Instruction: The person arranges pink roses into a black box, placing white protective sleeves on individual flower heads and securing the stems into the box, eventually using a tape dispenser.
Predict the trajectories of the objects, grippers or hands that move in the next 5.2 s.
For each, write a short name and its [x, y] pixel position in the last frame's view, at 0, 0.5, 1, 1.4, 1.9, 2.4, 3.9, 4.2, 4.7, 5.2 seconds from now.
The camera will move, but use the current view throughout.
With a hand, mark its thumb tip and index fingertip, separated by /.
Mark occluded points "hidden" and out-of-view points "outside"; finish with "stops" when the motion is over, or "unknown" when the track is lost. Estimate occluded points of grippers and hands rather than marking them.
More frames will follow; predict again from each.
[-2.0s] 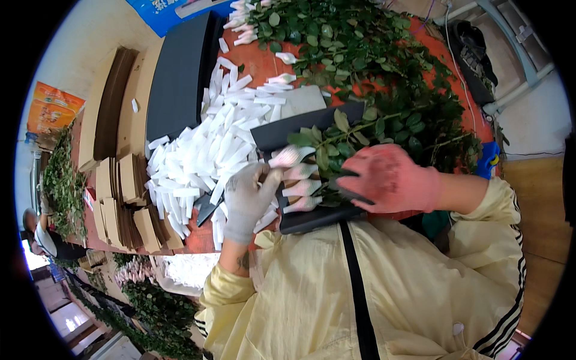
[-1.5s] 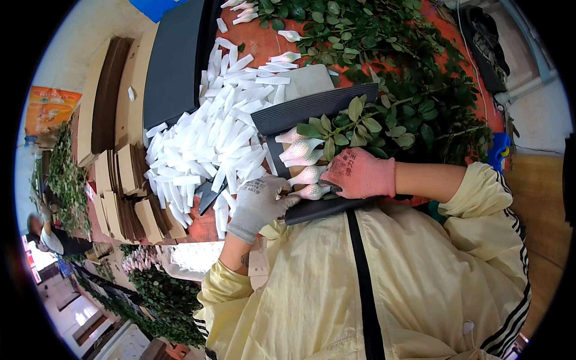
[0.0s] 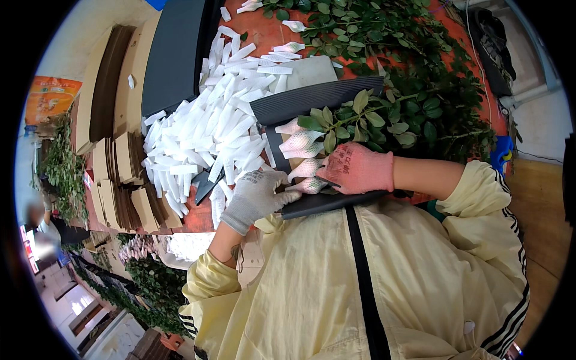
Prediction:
long-stemmed pink rose: [301, 141] [301, 141] [301, 141] [301, 141] [301, 141] [301, 141] [285, 139] [288, 138] [292, 129] [302, 92]
white net flower sleeve: [307, 186] [263, 190] hidden hidden hidden hidden hidden hidden hidden hidden
white net flower sleeve: [303, 152] [303, 152] [303, 152] [303, 152] [303, 152] [303, 152] [259, 154] hidden hidden hidden
white net flower sleeve: [298, 142] [298, 142] [298, 142] [298, 142] [298, 142] [298, 142] [281, 140] [284, 140] [286, 130] [297, 94]
left hand: [295, 195]/[282, 190] [251, 203]/[247, 202] [326, 216]/[321, 190] [316, 205]/[311, 180] [274, 185]/[269, 179] [320, 198]/[312, 173] [247, 163]/[242, 151] [312, 189]/[307, 161] stops
right hand: [335, 185]/[323, 171] [334, 179]/[327, 171] [337, 182]/[331, 167] [337, 172]/[319, 159] [335, 167]/[318, 152] [333, 172]/[329, 163] [319, 154]/[316, 148] [323, 156]/[311, 144] [333, 140]/[318, 125] [369, 98]/[360, 73]

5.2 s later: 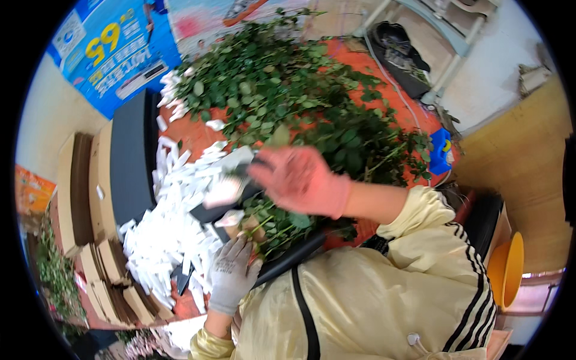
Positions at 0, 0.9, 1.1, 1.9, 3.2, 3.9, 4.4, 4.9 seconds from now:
long-stemmed pink rose: [225, 191] [217, 182] [217, 182] [217, 182] [275, 140] [231, 215] [234, 217] [229, 219]
white net flower sleeve: [222, 193] [215, 182] [215, 182] [215, 182] [271, 142] [228, 216] stops
left hand: [260, 261]/[251, 244] [263, 260]/[252, 241] [244, 251]/[237, 238] [205, 256]/[200, 243] [264, 251]/[246, 225] [263, 249]/[247, 228] [225, 215]/[228, 225] [217, 219]/[221, 228]
right hand: [273, 179]/[259, 162] [263, 221]/[247, 208] [264, 220]/[248, 212] [261, 221]/[250, 216] [338, 139]/[314, 114] [263, 207]/[249, 204] [260, 210]/[244, 208] [254, 213]/[238, 211]

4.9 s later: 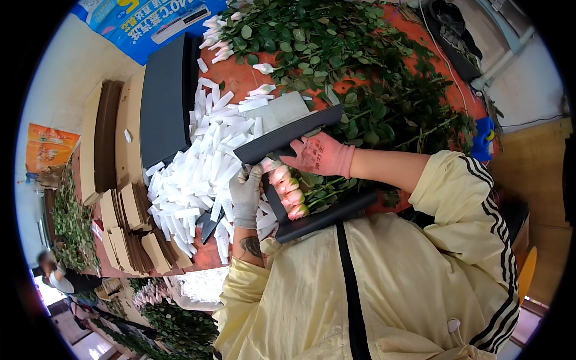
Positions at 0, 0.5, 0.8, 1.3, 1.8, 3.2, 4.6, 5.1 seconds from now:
small brown cardboard piece: hidden hidden hidden hidden hidden hidden [157, 237] [185, 226]
left hand: [258, 164]/[260, 174] [239, 206]/[233, 197] [299, 199]/[288, 175] [276, 192]/[270, 177] [279, 196]/[266, 170] [286, 205]/[267, 171] [168, 248]/[147, 256] [184, 255]/[191, 246]
right hand: [299, 161]/[281, 157] [297, 164]/[282, 161] [305, 160]/[290, 158] [308, 162]/[296, 155] [327, 196]/[318, 176] [327, 198]/[317, 178] [372, 195]/[368, 175] [355, 207]/[346, 177]

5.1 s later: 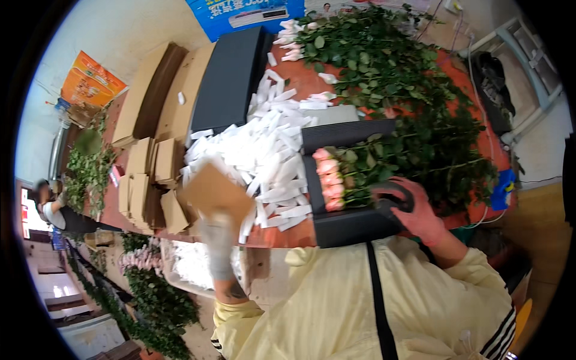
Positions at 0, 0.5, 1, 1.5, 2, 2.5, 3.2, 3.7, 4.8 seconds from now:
black plier stapler: [240, 200] [240, 200] [240, 200] [240, 200] [240, 200] [240, 200] [248, 196] [250, 241] [261, 160]
small brown cardboard piece: [216, 193] [205, 169] [195, 157] stops
left hand: [213, 213]/[221, 209] [236, 190]/[218, 174] [306, 224]/[319, 238] [318, 229]/[311, 220] [344, 211]/[332, 196] [314, 156]/[308, 157] [246, 206]/[242, 187] [251, 236]/[243, 233] [249, 169]/[237, 153]
right hand: [387, 211]/[385, 183] [376, 208]/[362, 192] [396, 241]/[383, 211] [389, 163]/[388, 148] [372, 154]/[376, 140] [369, 166]/[365, 150] [341, 201]/[337, 175] [339, 199]/[331, 173] [339, 199]/[328, 170]

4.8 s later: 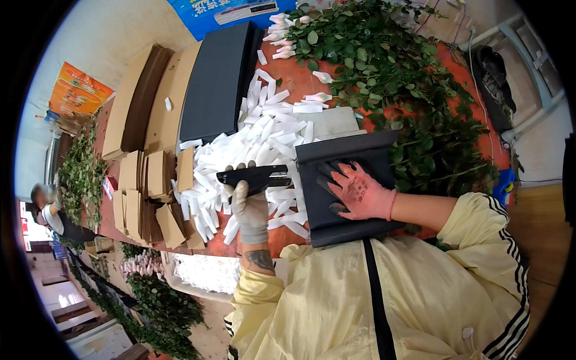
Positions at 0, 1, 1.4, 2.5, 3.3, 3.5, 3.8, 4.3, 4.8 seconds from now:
black plier stapler: [255, 178] [267, 159] [272, 221] [254, 214] stops
small brown cardboard piece: [170, 226] [170, 226] [170, 226] [171, 212] [339, 192] [338, 193] stops
left hand: [242, 187]/[228, 168] [258, 156]/[246, 147] [285, 233]/[281, 213] [187, 232]/[187, 227] [337, 238]/[335, 217] [341, 237]/[338, 214] [341, 237]/[334, 216] stops
right hand: [337, 210]/[326, 180] [339, 207]/[329, 179] [339, 207]/[335, 179] [344, 203]/[333, 171] [353, 187]/[358, 188] [353, 191]/[360, 189] [353, 196]/[358, 185] [352, 203]/[357, 190] [349, 208]/[355, 195]

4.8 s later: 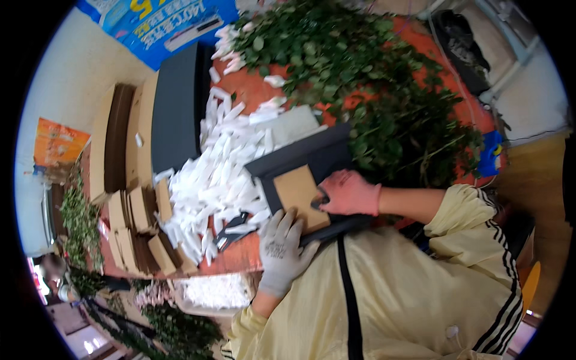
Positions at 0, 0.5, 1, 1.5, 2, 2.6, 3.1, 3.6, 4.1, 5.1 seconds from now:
pink rose in white net sleeve: [275, 81] [275, 82] [283, 85] [292, 90] [292, 90] [292, 90] hidden hidden hidden hidden
bunch of sleeved pink roses: [263, 47] [263, 47] [263, 47] [265, 50] [270, 44] [267, 16] [292, 86] [282, 76] hidden [389, 139]
left hand: [317, 244]/[301, 221] [315, 242]/[302, 221] [306, 237]/[302, 223] [305, 240]/[304, 230] [311, 240]/[307, 227] [302, 237]/[304, 227] [305, 243]/[305, 224] [302, 241]/[297, 222] [273, 247]/[266, 226] [312, 243]/[302, 223]
right hand: [320, 209]/[325, 195] [302, 81]/[300, 78] [314, 101]/[310, 93] [265, 58]/[257, 45] [270, 42]/[268, 38] [285, 6]/outside [302, 80]/[294, 72] [282, 73]/[274, 64] unknown

